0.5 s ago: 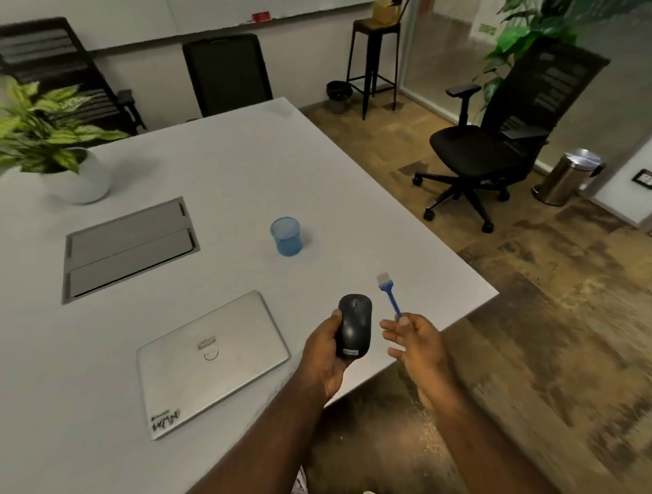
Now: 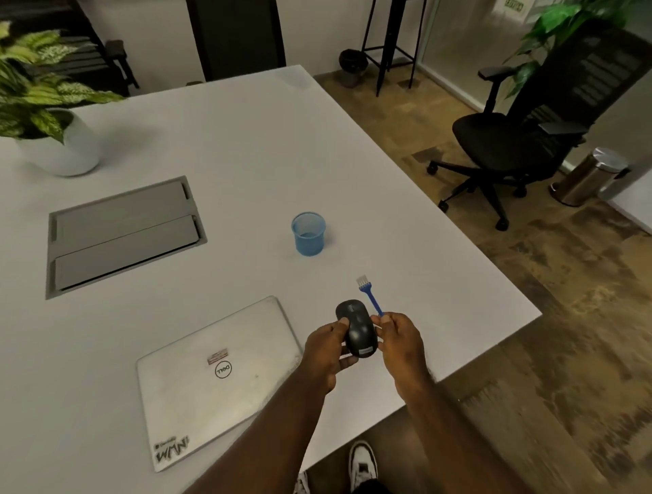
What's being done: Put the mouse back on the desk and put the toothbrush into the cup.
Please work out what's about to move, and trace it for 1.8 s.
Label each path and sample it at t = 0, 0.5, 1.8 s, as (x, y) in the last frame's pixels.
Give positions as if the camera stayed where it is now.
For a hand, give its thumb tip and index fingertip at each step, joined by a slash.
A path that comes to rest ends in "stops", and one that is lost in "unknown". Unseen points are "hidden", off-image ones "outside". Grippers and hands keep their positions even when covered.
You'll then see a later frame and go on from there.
black computer mouse: (357, 328) (353, 311) (348, 307)
blue toothbrush: (373, 299) (362, 292) (322, 226)
left hand: (345, 321)/(352, 326) (346, 313)/(342, 313) (255, 325)/(238, 313)
right hand: (386, 317)/(376, 315) (374, 302)/(369, 305) (332, 217)/(333, 218)

